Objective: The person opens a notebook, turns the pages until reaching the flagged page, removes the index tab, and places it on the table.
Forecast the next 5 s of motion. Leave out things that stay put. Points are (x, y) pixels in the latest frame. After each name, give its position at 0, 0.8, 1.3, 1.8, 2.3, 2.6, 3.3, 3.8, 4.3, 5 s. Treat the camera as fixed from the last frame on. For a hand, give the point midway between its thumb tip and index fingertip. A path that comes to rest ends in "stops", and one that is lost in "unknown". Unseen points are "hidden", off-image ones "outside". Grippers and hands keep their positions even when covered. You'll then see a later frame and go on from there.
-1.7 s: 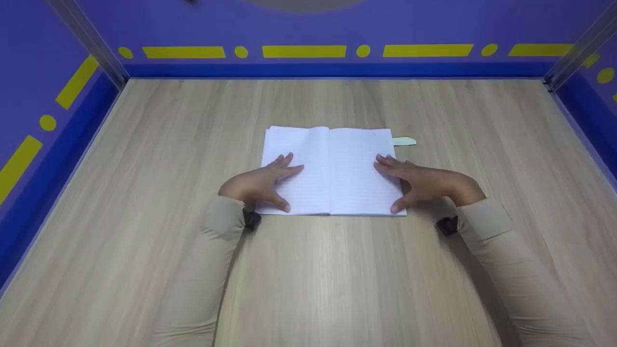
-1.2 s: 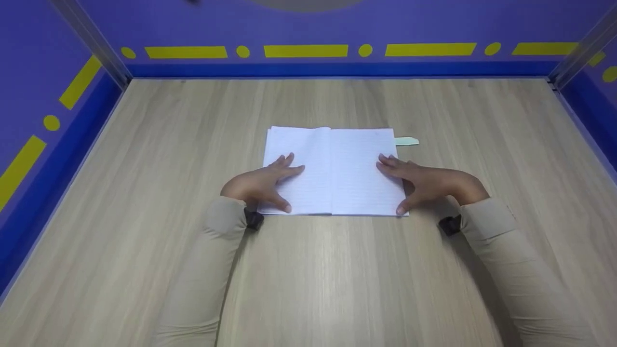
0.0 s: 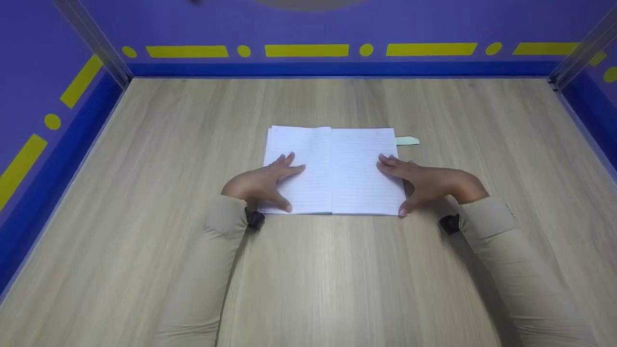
white lined notebook page: (366, 171) (366, 169) (366, 169) (366, 169) (365, 166) (365, 166) (366, 166) (365, 164) (364, 149) (346, 149)
left hand: (300, 191) (300, 191) (307, 184) (342, 181) (375, 192) (384, 198) (386, 202) (383, 196) (374, 169) (341, 149)

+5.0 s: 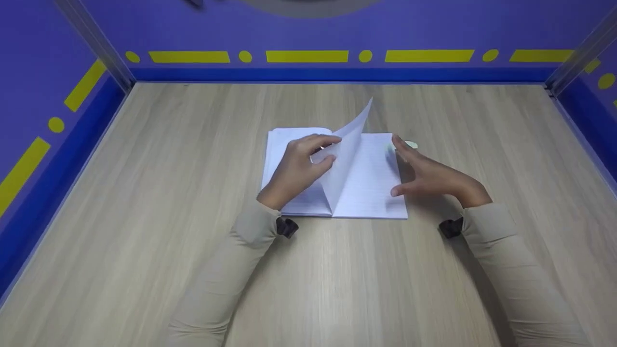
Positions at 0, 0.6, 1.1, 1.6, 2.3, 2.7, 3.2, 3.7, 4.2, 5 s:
white lined notebook page: (345, 152) (327, 156) (306, 165) (299, 174) stops
left hand: (340, 152) (323, 155) (318, 176) (305, 191) unknown
right hand: (396, 167) (392, 174) (389, 181) (391, 189) (390, 179) (395, 158) (401, 144) (401, 144) (399, 147) (399, 149)

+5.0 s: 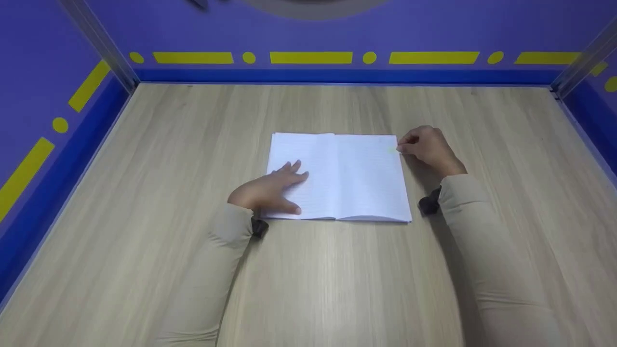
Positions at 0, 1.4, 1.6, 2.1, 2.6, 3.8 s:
pale green index tab: (400, 148) (412, 151) (416, 152) (424, 155) (429, 157) (422, 156)
right hand: (403, 152) (413, 150) (417, 151) (426, 154) (431, 156) (424, 160)

